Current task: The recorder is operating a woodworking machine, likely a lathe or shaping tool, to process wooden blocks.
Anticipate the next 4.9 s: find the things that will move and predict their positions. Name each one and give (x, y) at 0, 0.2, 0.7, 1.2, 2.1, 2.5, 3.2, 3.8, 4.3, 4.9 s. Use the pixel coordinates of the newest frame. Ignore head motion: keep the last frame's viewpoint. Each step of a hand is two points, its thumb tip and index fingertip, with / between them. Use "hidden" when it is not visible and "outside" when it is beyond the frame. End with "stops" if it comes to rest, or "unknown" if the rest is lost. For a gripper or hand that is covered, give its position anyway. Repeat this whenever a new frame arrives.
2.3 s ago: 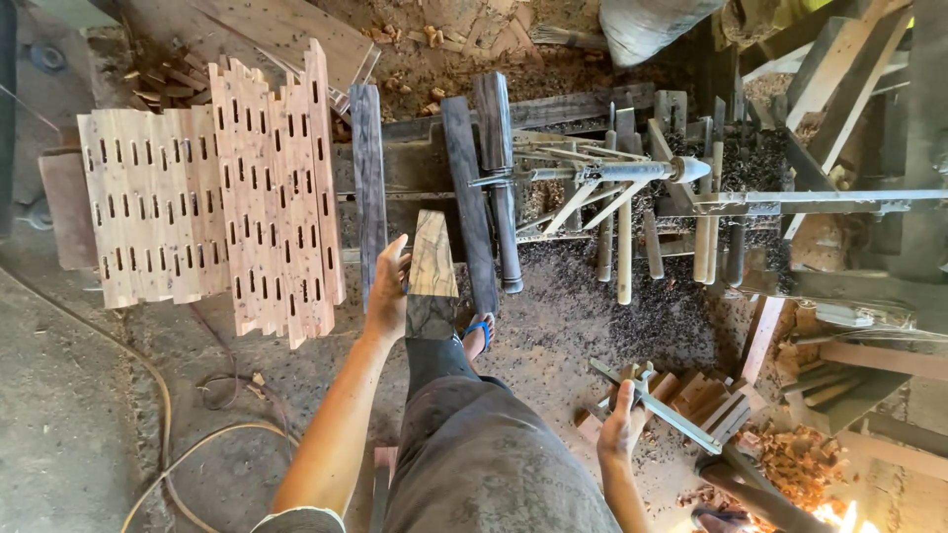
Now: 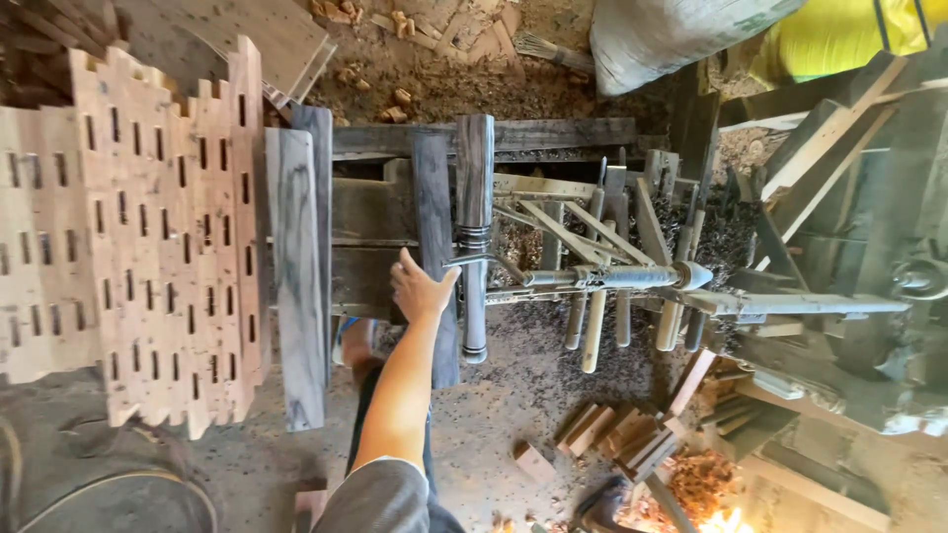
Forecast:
dark tapered wooden block: (436, 244) (440, 239) (395, 264) (439, 329) (402, 299) (409, 257) (470, 335) (449, 295) (464, 309) (449, 319)
wooden marking gauge: hidden hidden hidden (544, 404) (462, 381) (628, 409) (534, 363) (507, 378) (516, 354) (546, 412)
left hand: (451, 269)/(401, 247) (465, 262)/(414, 243) (403, 297)/(375, 266) (417, 392)/(406, 341) (417, 409)/(384, 339) (425, 375)/(398, 312) (489, 455)/(471, 368) (452, 403)/(422, 321) (451, 411)/(419, 340) (466, 438)/(448, 370)

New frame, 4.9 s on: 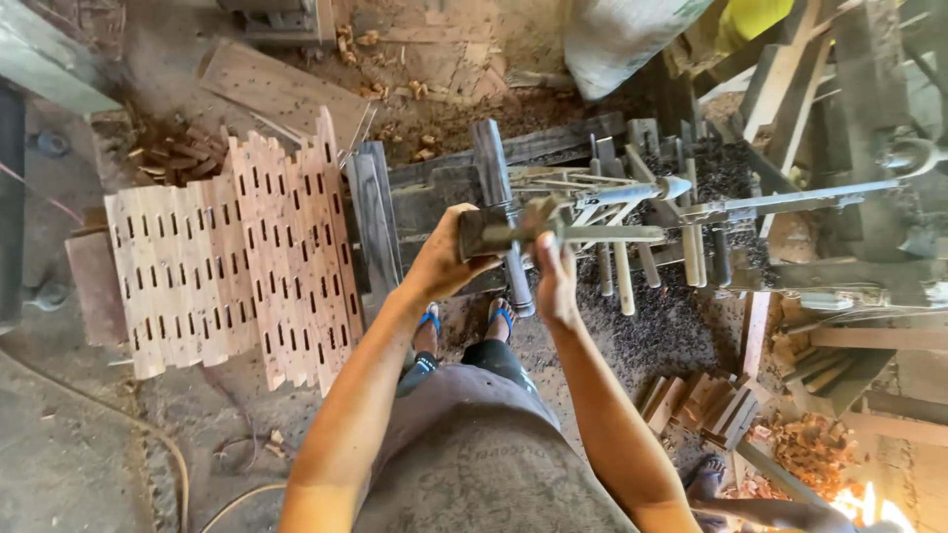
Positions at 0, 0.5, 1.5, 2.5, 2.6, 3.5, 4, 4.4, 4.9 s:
dark tapered wooden block: (483, 234) (450, 229) (441, 227) (495, 233) (494, 234) (486, 220) (492, 223) (499, 224) (545, 239)
wooden marking gauge: (544, 231) (504, 218) (491, 192) (534, 211) (534, 216) (573, 195) (608, 213) (562, 257) (581, 244)
left hand: (499, 263)/(477, 213) (475, 256)/(460, 214) (471, 252)/(449, 204) (505, 259)/(485, 210) (504, 261)/(485, 211) (499, 252)/(480, 205) (505, 253)/(485, 206) (514, 246)/(484, 211) (545, 267)/(536, 203)
right hand: (546, 235)/(545, 205) (482, 227)/(489, 195) (476, 193)/(479, 178) (524, 221)/(521, 204) (523, 223)/(522, 203) (560, 213)/(586, 170) (615, 234)/(636, 177) (578, 255)/(553, 235) (593, 241)/(578, 219)

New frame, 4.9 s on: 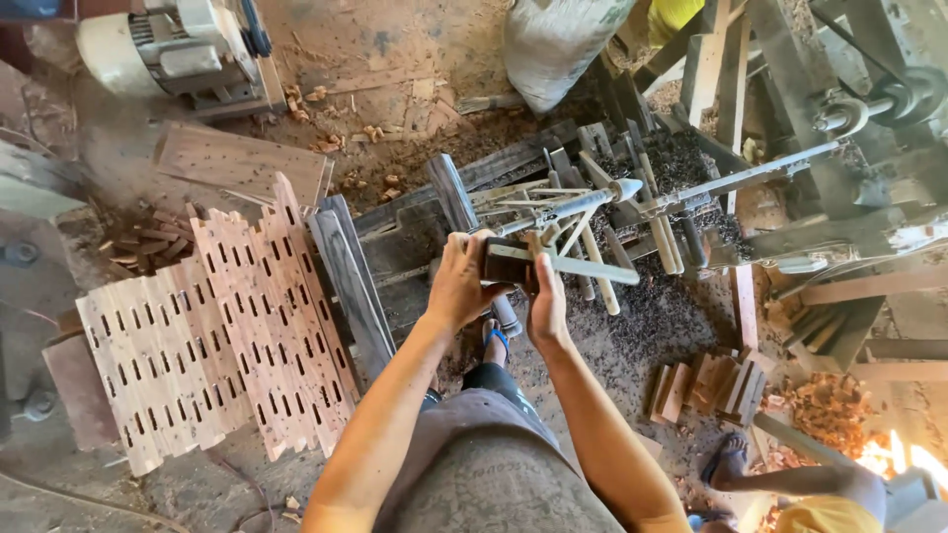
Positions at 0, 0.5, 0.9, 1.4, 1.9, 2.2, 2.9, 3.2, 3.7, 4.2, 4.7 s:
dark tapered wooden block: (504, 262) (466, 252) (472, 244) (474, 246) (485, 305) (481, 314) (421, 260) (435, 269) (409, 265) (405, 271) (404, 260)
wooden marking gauge: (541, 259) (500, 226) (662, 199) (549, 221) (548, 287) (538, 303) (588, 265) (508, 255) (474, 214) (457, 225) (456, 226)
left hand: (510, 288)/(488, 229) (480, 277)/(453, 229) (488, 274)/(463, 228) (485, 270)/(461, 230) (455, 280)/(456, 287) (459, 281)/(472, 291) (449, 282)/(411, 253) (453, 289)/(421, 255) (427, 292)/(397, 238) (415, 276)/(399, 253) (427, 284)/(400, 235)
right hand: (550, 255)/(534, 235) (494, 231)/(493, 216) (659, 229)/(674, 166) (561, 229)/(551, 201) (558, 271)/(527, 265) (546, 292)/(523, 292) (601, 269)/(585, 249) (519, 259)/(498, 243) (469, 212)/(458, 220) (452, 213)/(438, 223) (446, 220)/(445, 219)

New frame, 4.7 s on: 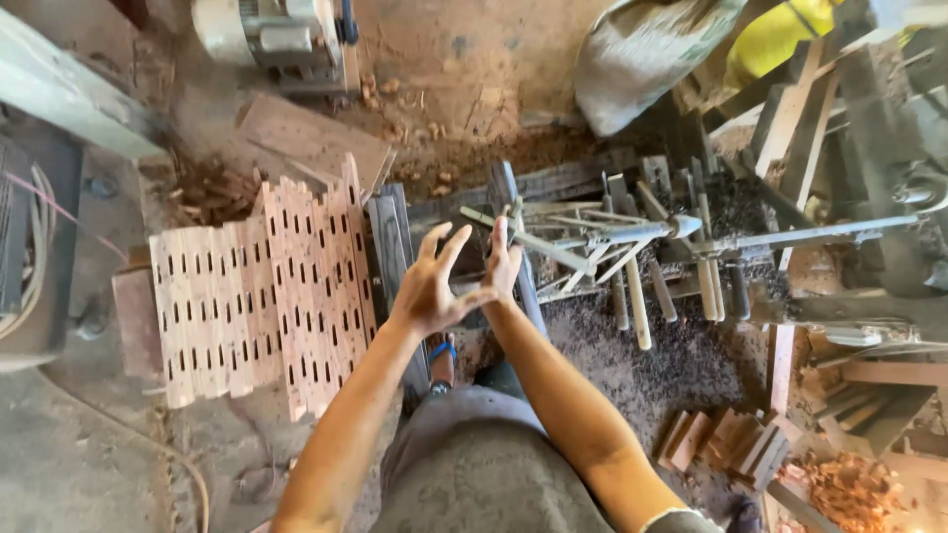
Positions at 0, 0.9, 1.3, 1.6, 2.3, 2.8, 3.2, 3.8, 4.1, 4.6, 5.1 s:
dark tapered wooden block: (467, 256) (521, 250) (497, 242) (486, 233) (502, 245) (526, 262) (494, 250) (507, 249) (516, 257) (512, 251) (507, 259)
wooden marking gauge: (512, 234) (562, 233) (528, 226) (517, 224) (535, 221) (554, 241) (528, 229) (555, 212) (569, 219) (546, 255) (548, 230)
left hand: (485, 282)/(467, 232) (541, 280)/(516, 223) (519, 246)/(479, 221) (498, 234)/(468, 222) (497, 236)/(487, 226) (546, 288)/(510, 240) (518, 274)/(487, 234) (510, 273)/(489, 232) (518, 291)/(507, 225) (524, 277)/(505, 228) (517, 285)/(495, 237)
right hand: (505, 226)/(503, 225) (560, 230)/(542, 226) (518, 219)/(500, 232) (507, 216)/(504, 212) (534, 218)/(521, 224) (560, 239)/(538, 228) (522, 233)/(514, 220) (566, 206)/(539, 209) (580, 216)/(554, 206) (550, 257)/(543, 240) (553, 230)/(549, 212)

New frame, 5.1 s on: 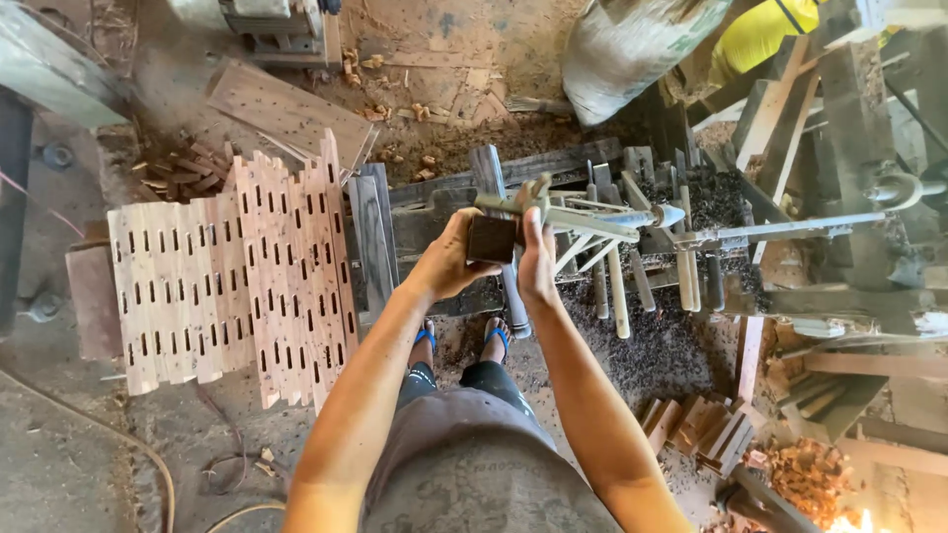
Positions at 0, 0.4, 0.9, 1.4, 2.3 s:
dark tapered wooden block: (490, 240) (483, 258) (437, 244) (415, 243) (486, 231)
wooden marking gauge: (533, 212) (554, 205) (601, 226) (529, 270) (522, 226)
left hand: (500, 267)/(479, 216) (490, 286)/(473, 236) (444, 272)/(428, 222) (404, 266)/(390, 222) (491, 257)/(472, 207)
right hand: (539, 211)/(535, 193) (549, 202)/(551, 195) (608, 241)/(591, 206) (538, 278)/(526, 247) (513, 224)/(517, 200)

